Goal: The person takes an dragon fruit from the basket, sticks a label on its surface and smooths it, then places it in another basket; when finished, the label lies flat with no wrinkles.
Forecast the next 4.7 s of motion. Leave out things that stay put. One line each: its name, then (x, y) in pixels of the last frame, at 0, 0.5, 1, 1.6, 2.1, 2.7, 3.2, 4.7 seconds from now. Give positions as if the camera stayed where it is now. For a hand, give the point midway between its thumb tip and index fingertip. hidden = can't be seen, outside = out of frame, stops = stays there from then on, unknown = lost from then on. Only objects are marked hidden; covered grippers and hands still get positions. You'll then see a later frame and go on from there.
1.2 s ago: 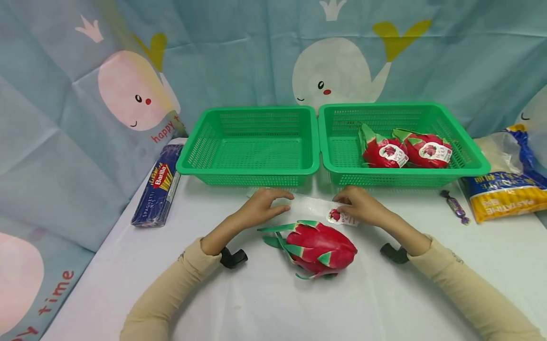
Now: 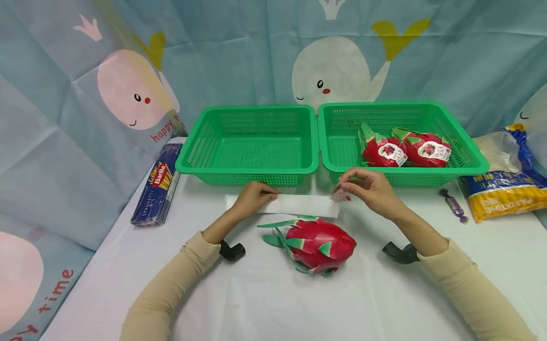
white fruit label sticker: (341, 194) (340, 194) (327, 191) (332, 227) (330, 233) (327, 233) stops
left hand: (273, 196) (293, 188) (308, 188) (310, 231) (309, 235) (312, 245) (316, 254) (289, 212)
right hand: (336, 188) (332, 183) (335, 188) (336, 221) (336, 220) (333, 245) (332, 250) (309, 230)

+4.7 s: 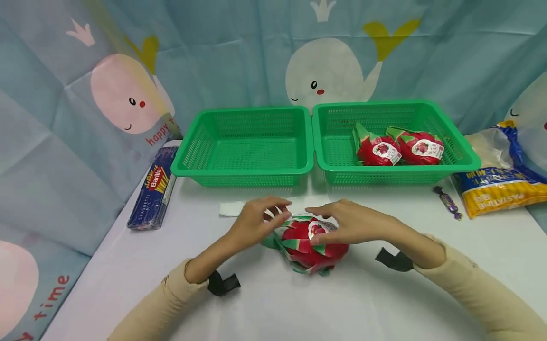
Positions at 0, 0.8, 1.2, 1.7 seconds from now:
red dragon fruit with green tips: (313, 243) (315, 245) (312, 251) (336, 160)
white fruit label sticker: (321, 229) (315, 227) (322, 241) (352, 154)
left hand: (285, 212) (234, 174) stops
right hand: (305, 230) (289, 233) (297, 234) (331, 146)

